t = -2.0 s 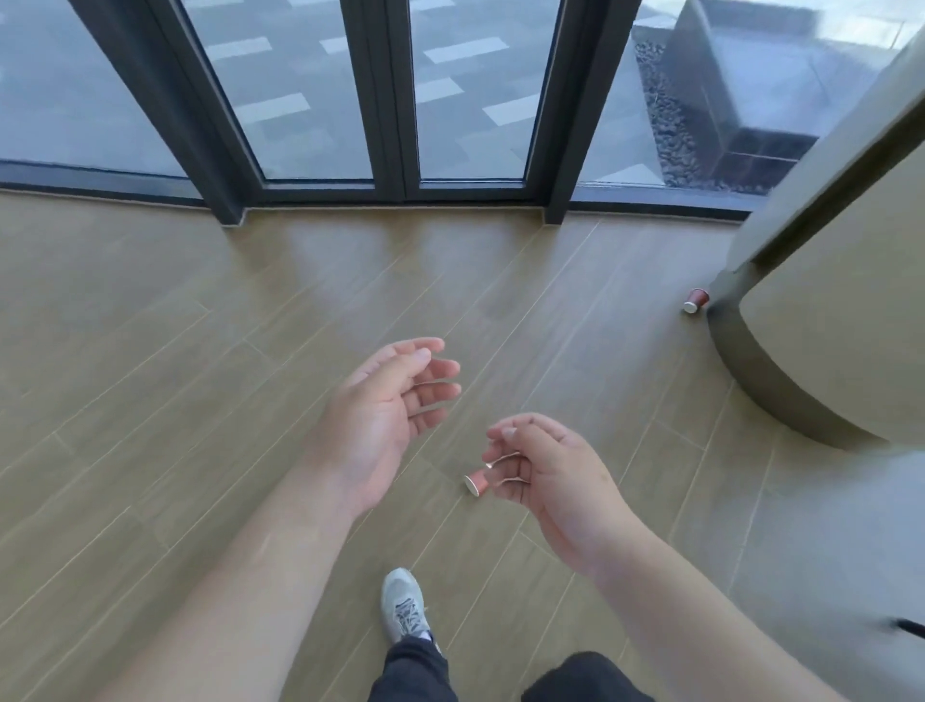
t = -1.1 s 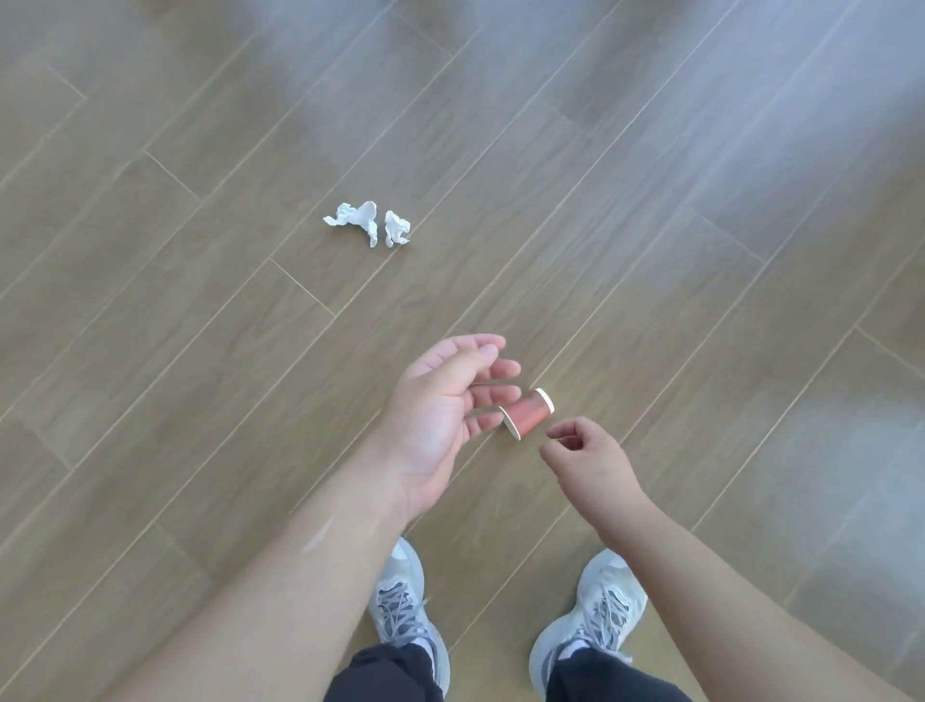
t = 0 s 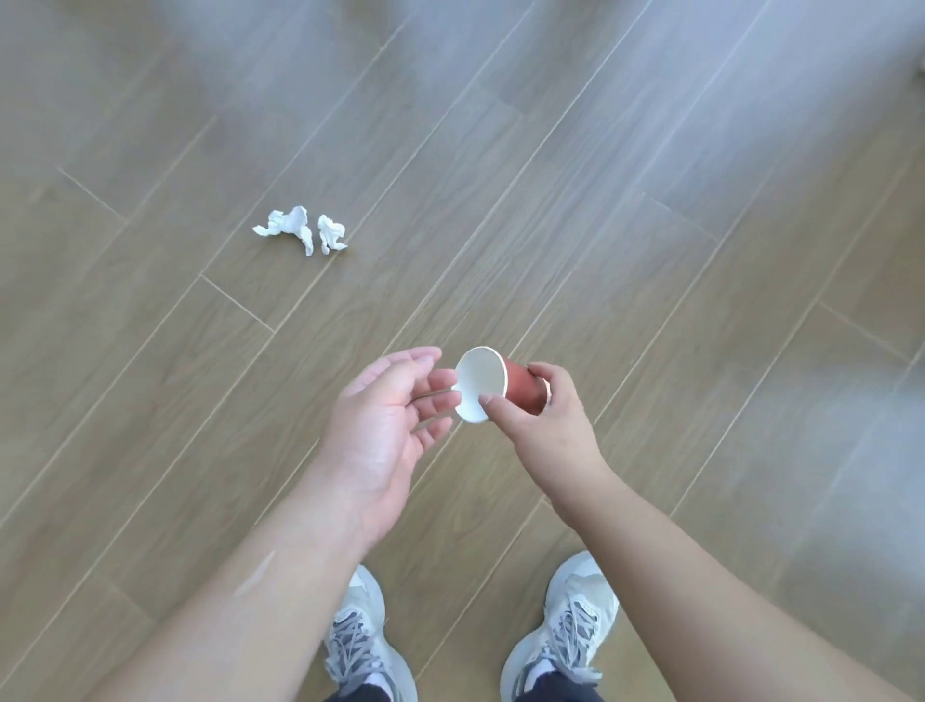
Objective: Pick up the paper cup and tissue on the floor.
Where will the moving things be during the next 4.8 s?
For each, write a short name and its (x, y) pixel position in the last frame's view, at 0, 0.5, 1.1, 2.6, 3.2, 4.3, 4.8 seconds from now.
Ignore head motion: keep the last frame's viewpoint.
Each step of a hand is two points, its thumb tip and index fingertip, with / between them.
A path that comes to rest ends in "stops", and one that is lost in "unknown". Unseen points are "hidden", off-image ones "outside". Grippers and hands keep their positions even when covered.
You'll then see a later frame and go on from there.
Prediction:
red paper cup: (503, 386) (819, 175) outside outside outside outside outside
red paper cup: outside outside outside outside outside outside (913, 82)

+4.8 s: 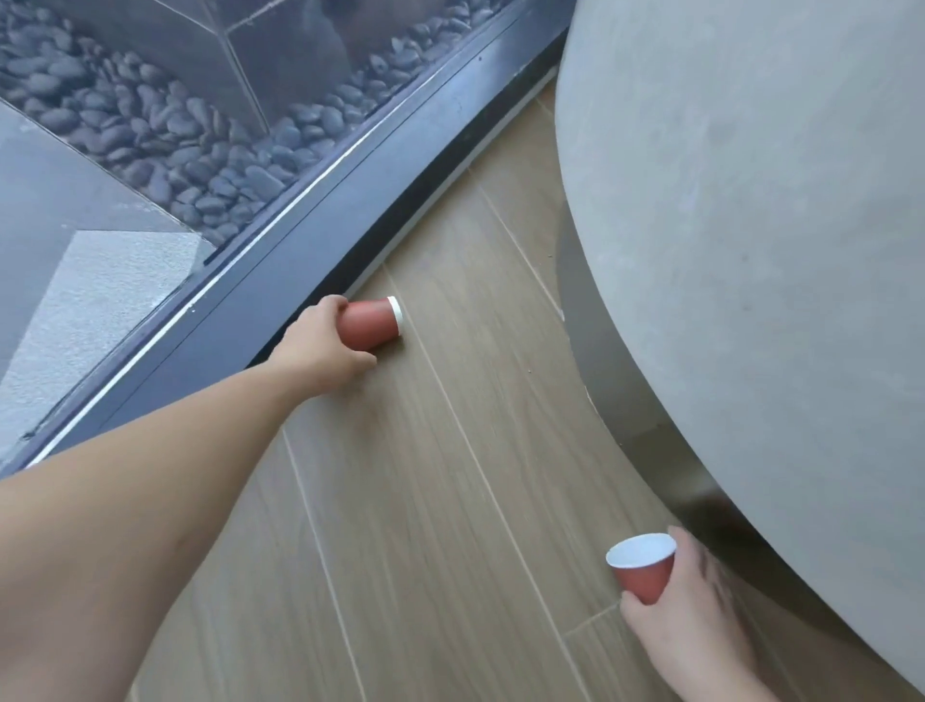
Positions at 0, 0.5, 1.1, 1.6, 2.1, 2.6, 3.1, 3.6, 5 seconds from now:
red paper cup: (369, 323) (371, 362) (442, 385) hidden hidden hidden hidden hidden hidden
red paper cup: (643, 567) (592, 550) (565, 521) hidden hidden hidden hidden hidden hidden
left hand: (369, 359)/(347, 305) (358, 392)/(341, 348) (434, 437)/(401, 357) unknown
right hand: (623, 605)/(671, 535) (569, 575)/(614, 516) (555, 575)/(599, 485) unknown

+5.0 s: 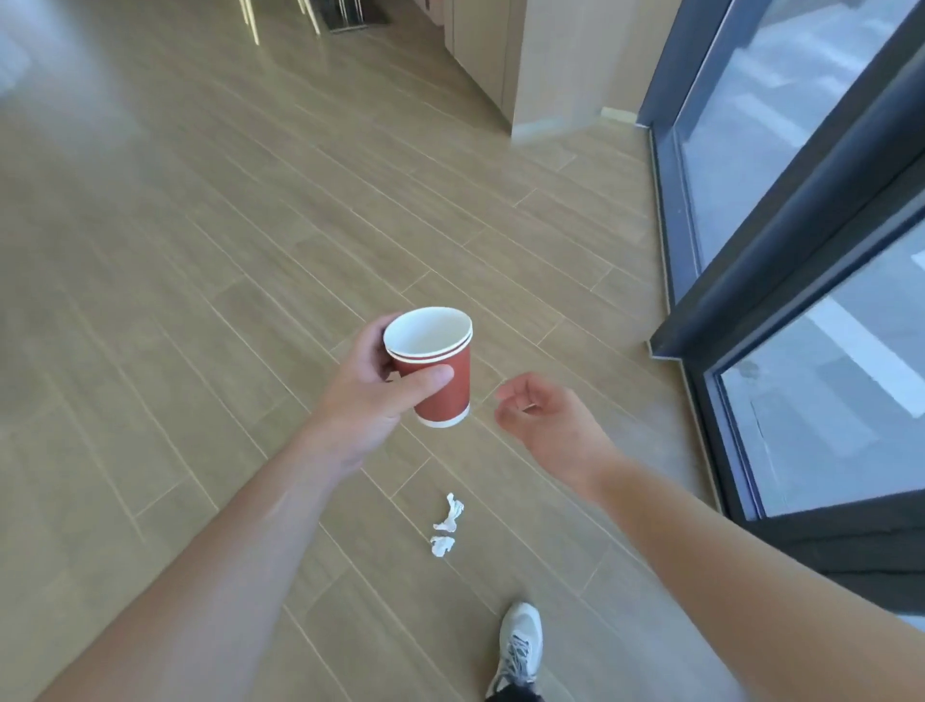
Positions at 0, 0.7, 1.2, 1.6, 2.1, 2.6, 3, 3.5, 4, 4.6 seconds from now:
red paper cup: (431, 350) (396, 444) (399, 501) (411, 516) (410, 496) (340, 465) (176, 442) outside outside outside
red paper cup: (438, 381) (401, 460) (403, 514) (413, 527) (412, 508) (343, 483) (176, 475) outside outside outside
crumpled white tissues: (447, 525) (447, 525) (447, 525) (449, 520) (437, 529) (405, 470) (188, 426) outside outside outside
left hand: (447, 378)/(424, 321) (409, 456)/(393, 433) (409, 511)/(394, 495) (418, 526)/(407, 509) (420, 508)/(408, 489) (356, 483)/(339, 452) (205, 485)/(192, 418) outside outside outside
right hand: (500, 410)/(497, 400) (447, 501)/(451, 491) (442, 550)/(446, 524) (448, 538)/(447, 523) (438, 528)/(439, 527) (397, 464)/(397, 465) (153, 426)/(160, 418) outside outside outside

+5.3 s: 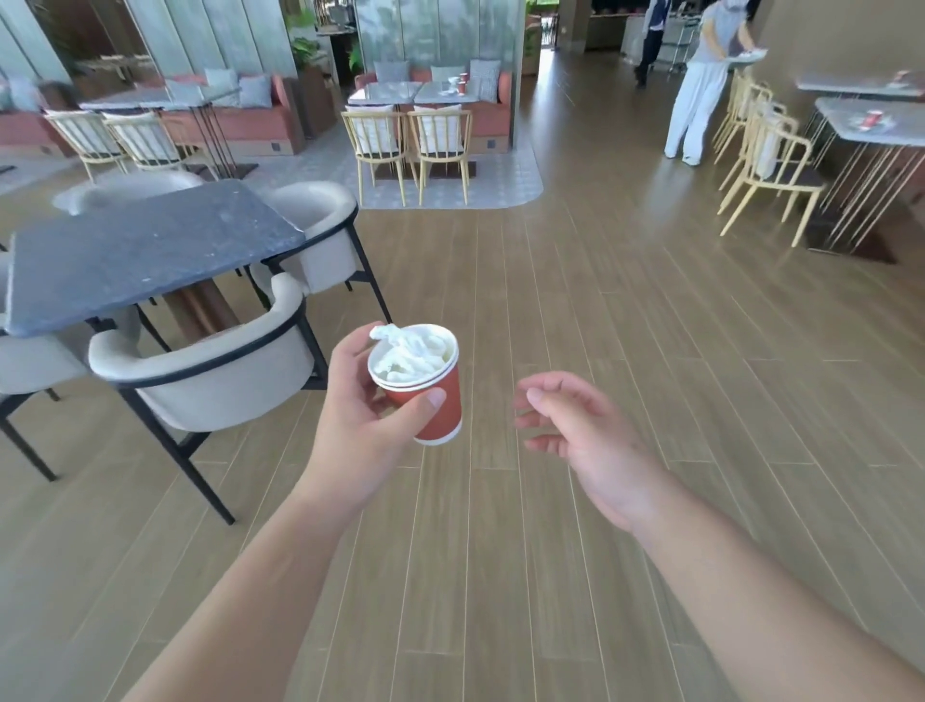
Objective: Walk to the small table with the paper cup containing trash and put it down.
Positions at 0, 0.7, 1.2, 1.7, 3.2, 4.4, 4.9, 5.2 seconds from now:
red paper cup: (416, 372) (438, 189) (401, 149) (363, 105) (357, 60) (329, 36) (304, 41) (286, 36)
red paper cup: (426, 400) (443, 204) (407, 160) (367, 115) (360, 66) (331, 41) (306, 45) (288, 40)
crumpled white tissues: (409, 353) (434, 177) (397, 140) (360, 97) (354, 54) (326, 30) (302, 36) (284, 32)
left hand: (439, 399)/(390, 331) (449, 196)/(424, 172) (410, 150)/(390, 141) (368, 105)/(356, 100) (360, 60)/(351, 55) (332, 35)/(323, 33) (307, 40)/(299, 38) (289, 36)/(282, 33)
right hand: (531, 395)/(514, 392) (502, 186)/(493, 188) (450, 150)/(444, 155) (397, 106)/(392, 109) (386, 67)/(383, 67) (345, 43)/(343, 42) (317, 47)/(315, 47) (297, 36)/(295, 39)

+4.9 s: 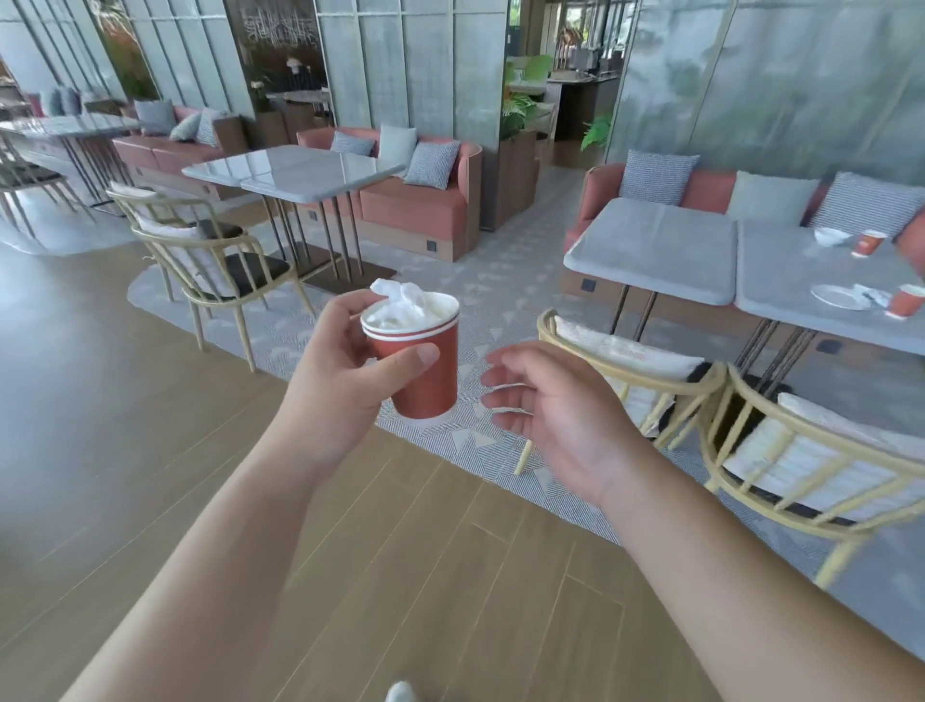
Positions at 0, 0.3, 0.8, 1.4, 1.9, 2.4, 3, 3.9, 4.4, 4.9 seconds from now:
red paper cup: (413, 336) (370, 222) (401, 180) (433, 133) (426, 113) (438, 102) (468, 90) (497, 85) (513, 86) (541, 78)
red paper cup: (419, 369) (371, 246) (402, 193) (433, 143) (427, 121) (437, 108) (468, 96) (495, 89) (512, 90) (540, 82)
crumpled white tissues: (406, 305) (366, 201) (399, 167) (431, 124) (425, 105) (437, 95) (468, 85) (497, 80) (513, 82) (541, 74)
left hand: (429, 351)/(391, 300) (378, 229)/(359, 201) (404, 182)/(395, 171) (436, 133)/(427, 127) (427, 112)/(424, 110) (438, 103)/(437, 97) (470, 91)/(467, 87) (497, 85)/(497, 83) (513, 86)/(513, 84) (542, 80)/(540, 76)
right hand: (500, 360)/(486, 361) (423, 229)/(414, 235) (442, 183)/(435, 184) (462, 136)/(457, 139) (456, 115)/(452, 114) (462, 106)/(461, 108) (491, 100)/(488, 96) (515, 93)/(512, 91) (531, 89)/(529, 87) (561, 85)/(559, 83)

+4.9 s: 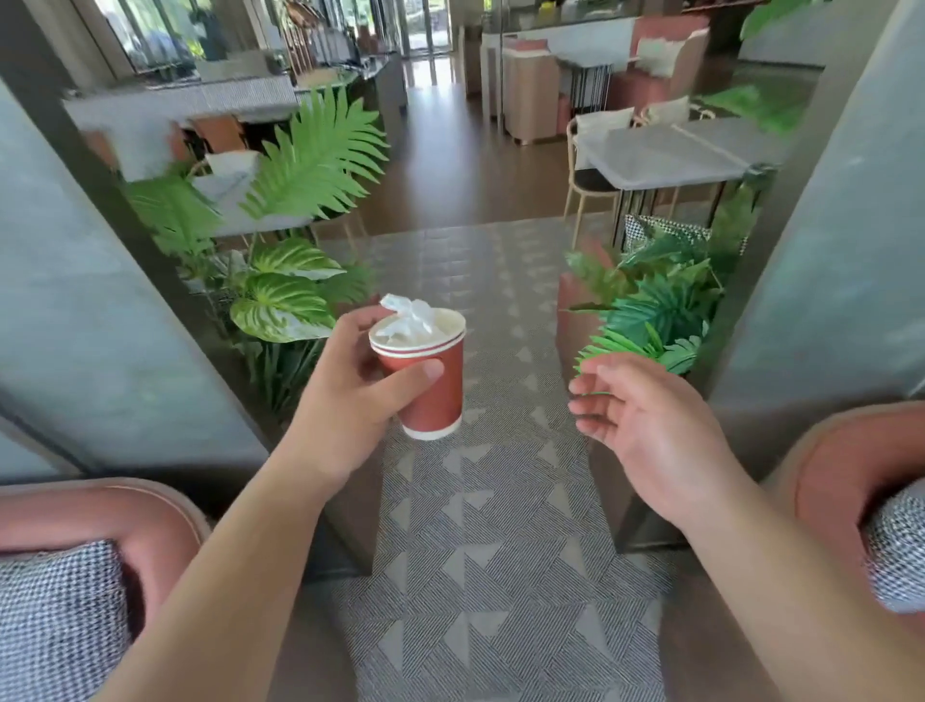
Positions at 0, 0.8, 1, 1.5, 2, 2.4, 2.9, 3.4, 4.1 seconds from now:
red paper cup: (421, 353) (458, 176) (466, 156) (470, 110) (450, 93) (424, 86) (416, 88) (411, 71) (368, 71)
red paper cup: (426, 386) (460, 191) (468, 170) (472, 119) (453, 101) (426, 93) (418, 94) (414, 76) (372, 76)
crumpled white tissues: (412, 321) (455, 161) (463, 143) (467, 101) (447, 85) (421, 80) (414, 82) (409, 66) (366, 67)
left hand: (441, 380)/(403, 325) (466, 181)/(453, 165) (470, 157)/(460, 149) (474, 109)/(463, 104) (454, 93)/(444, 89) (427, 84)/(419, 84) (419, 87)/(412, 86) (414, 69)/(406, 69) (371, 70)/(365, 70)
right hand: (595, 369)/(584, 366) (512, 163)/(507, 161) (515, 146)/(508, 144) (511, 101)/(507, 98) (491, 93)/(487, 87) (456, 82)/(452, 80) (438, 78)/(435, 78) (432, 69)/(429, 67) (389, 64)/(386, 61)

